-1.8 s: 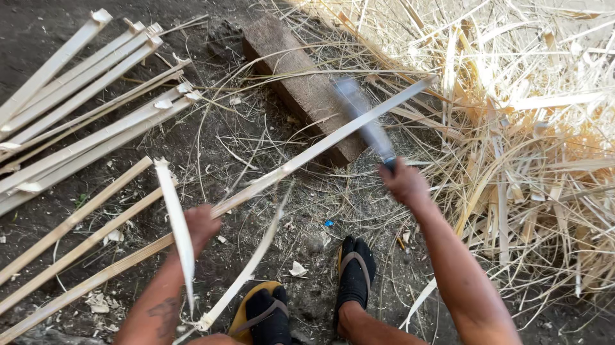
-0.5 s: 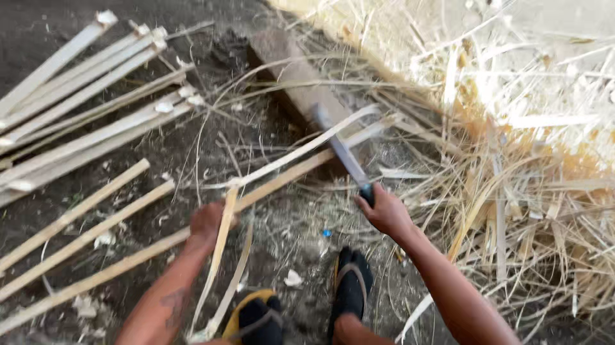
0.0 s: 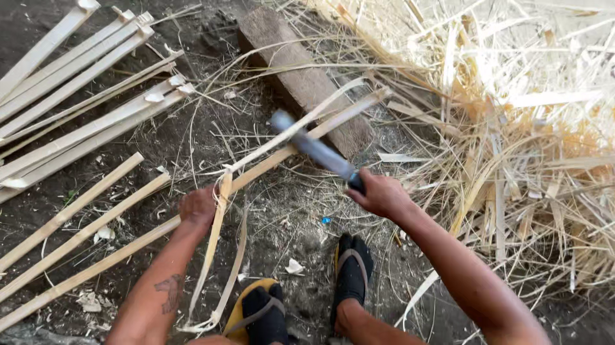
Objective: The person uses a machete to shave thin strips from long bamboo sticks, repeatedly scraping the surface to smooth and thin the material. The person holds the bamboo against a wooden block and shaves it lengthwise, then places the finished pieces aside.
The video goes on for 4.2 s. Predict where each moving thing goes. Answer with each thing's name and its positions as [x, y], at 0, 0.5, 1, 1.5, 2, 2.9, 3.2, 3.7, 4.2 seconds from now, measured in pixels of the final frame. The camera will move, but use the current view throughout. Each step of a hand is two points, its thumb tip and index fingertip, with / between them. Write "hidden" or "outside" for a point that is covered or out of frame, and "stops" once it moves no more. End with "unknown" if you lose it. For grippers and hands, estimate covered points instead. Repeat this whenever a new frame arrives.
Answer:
machete with black handle: [325, 156] [408, 135] [348, 158] [358, 167] [405, 188] [368, 170] [370, 181] [411, 120] [397, 163]
long bamboo slat with green back: [190, 215] [188, 185] [204, 171] [204, 171] [204, 171] [204, 171] [204, 171] [210, 167] [274, 159]
bent pale bamboo offcut strip: [219, 216] [224, 198] [266, 260] [248, 201] [339, 149] [297, 169] [284, 151] [504, 123] [456, 146]
left hand: [214, 194]/[213, 200] [224, 166]/[224, 158] [271, 245]/[230, 209] [253, 204]/[249, 202] [327, 155]/[328, 160] [299, 169]/[295, 181] [301, 146]/[294, 144] [306, 127]/[286, 109] [308, 142]/[305, 114]
right hand: [355, 192]/[367, 185] [393, 180]/[402, 185] [352, 204]/[362, 201] [354, 204]/[362, 197] [381, 217]/[386, 213] [357, 220]/[365, 220] [364, 219]/[372, 215] [396, 164]/[399, 160] [377, 195]/[387, 183]

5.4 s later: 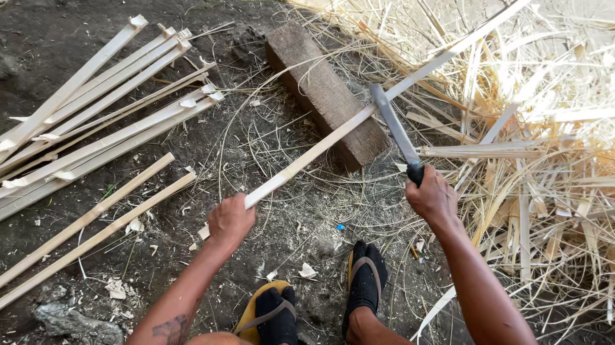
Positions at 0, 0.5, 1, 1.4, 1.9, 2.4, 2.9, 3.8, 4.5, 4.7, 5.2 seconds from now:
machete with black handle: [399, 136] [364, 154] [319, 186] [339, 162] [331, 164] [351, 156] [342, 158] [333, 161] [313, 188] [330, 161] [306, 181]
long bamboo slat with green back: [325, 144] [358, 126] [359, 132] [366, 131] [384, 120] [387, 118] [403, 113] [377, 113] [399, 109] [393, 107] [387, 106]
left hand: [260, 206]/[248, 207] [287, 193]/[277, 202] [282, 200]/[277, 207] [279, 196]/[273, 206] [255, 191]/[247, 201] [229, 211]/[222, 222] [276, 195]/[269, 206] [259, 211]/[252, 223] [286, 198]/[282, 201] [288, 197]/[283, 204] [267, 202]/[258, 206]
right hand: [411, 185]/[424, 177] [374, 199]/[387, 203] [349, 220]/[367, 217] [352, 205]/[367, 210] [361, 200]/[375, 198] [384, 190]/[397, 185] [366, 197]/[382, 199] [376, 194]/[387, 193] [343, 219]/[358, 211] [345, 209]/[358, 213] [350, 210]/[363, 205]

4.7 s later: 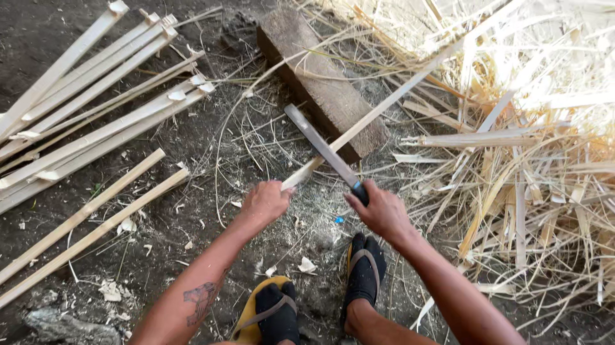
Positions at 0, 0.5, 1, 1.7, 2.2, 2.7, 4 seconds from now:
machete with black handle: [329, 154] [304, 174] [323, 163] [316, 165] [373, 123] [292, 197] [327, 164]
long bamboo slat with green back: [394, 98] [388, 96] [385, 104] [386, 107] [381, 116] [386, 113] [346, 135]
left hand: [285, 190]/[280, 197] [265, 195]/[255, 199] [228, 217]/[215, 224] [267, 191]/[267, 200] [259, 202]/[254, 212] [261, 198]/[259, 208] [282, 185]/[280, 194]
right hand: [344, 204]/[357, 207] [348, 204]/[362, 199] [368, 187]/[383, 181] [337, 207]/[354, 206] [375, 176]/[389, 178] [335, 218]/[351, 214] [364, 191]/[378, 186]

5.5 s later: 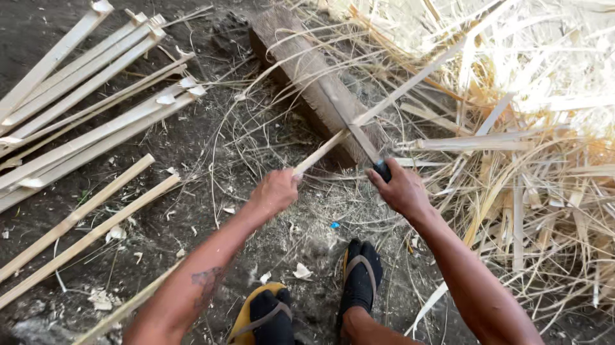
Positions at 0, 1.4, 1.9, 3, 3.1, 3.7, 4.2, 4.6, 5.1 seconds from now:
machete with black handle: [358, 135] [323, 158] [359, 135] [302, 186] [318, 162] [447, 105] [315, 158] [389, 127] [389, 117]
long bamboo slat with green back: [307, 163] [291, 169] [273, 172] [285, 173] [276, 172] [252, 185] [279, 173] [259, 185] [254, 181]
left hand: [295, 177]/[290, 184] [254, 183]/[251, 197] [228, 199]/[220, 210] [267, 194]/[261, 200] [257, 199]/[252, 206] [199, 222]/[193, 230] [264, 190]/[257, 199] [235, 206]/[222, 219] [209, 212]/[200, 221]
right hand: [360, 179]/[373, 178] [338, 208]/[349, 205] [370, 183]/[383, 182] [337, 211]/[350, 201] [354, 196]/[366, 191] [433, 143]/[448, 149] [334, 210]/[348, 203] [379, 177]/[394, 181] [394, 166]/[411, 170]

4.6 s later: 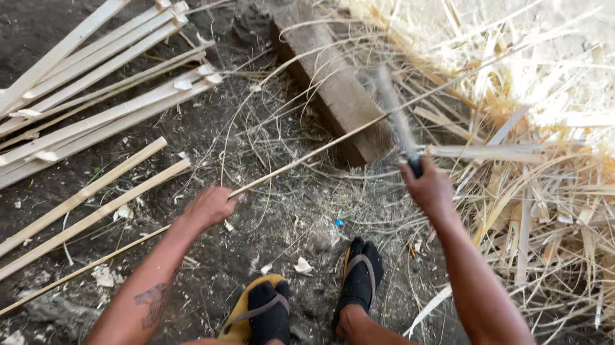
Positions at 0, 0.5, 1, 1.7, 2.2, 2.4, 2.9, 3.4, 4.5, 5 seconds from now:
machete with black handle: [401, 123] [401, 114] [331, 166] [391, 128] [399, 135] [340, 173] [412, 130] [472, 114] [413, 119] [401, 133]
long bamboo slat with green back: [269, 175] [264, 171] [277, 170] [268, 179] [285, 173] [269, 183] [247, 188] [230, 189] [232, 188] [222, 197]
left hand: [244, 194]/[231, 207] [219, 199]/[209, 208] [284, 164]/[280, 171] [245, 194]/[235, 204] [317, 159]/[313, 156] [301, 172]/[298, 180] [256, 188]/[248, 197] [207, 201]/[202, 209] [237, 190]/[229, 198] [224, 197]/[220, 204]
right hand: [389, 172]/[403, 177] [404, 162]/[420, 167] [364, 201]/[378, 195] [396, 172]/[412, 172] [399, 185]/[413, 185] [375, 207]/[391, 202] [404, 177]/[417, 184] [461, 152]/[474, 164] [414, 171]/[425, 179] [424, 175]/[441, 175]

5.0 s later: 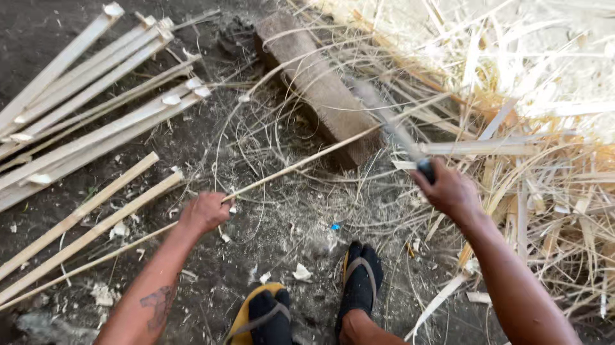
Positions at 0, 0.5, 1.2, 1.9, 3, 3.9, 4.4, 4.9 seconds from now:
machete with black handle: [397, 132] [413, 132] [336, 164] [443, 109] [340, 151] [401, 121] [344, 154] [351, 146]
long bamboo slat with green back: [221, 200] [243, 181] [247, 197] [224, 197] [230, 204] [217, 205] [238, 195] [204, 208]
left hand: [222, 201]/[219, 208] [256, 186]/[245, 185] [283, 187]/[278, 191] [228, 198]/[221, 204] [274, 180]/[268, 188] [231, 197]/[220, 209] [303, 164]/[294, 173] [256, 190]/[241, 202]
right hand: [421, 174]/[438, 174] [422, 179]/[444, 174] [359, 204]/[374, 202] [434, 154]/[454, 158] [356, 202]/[372, 206] [407, 165]/[425, 170] [369, 199]/[384, 198] [376, 194]/[388, 194]

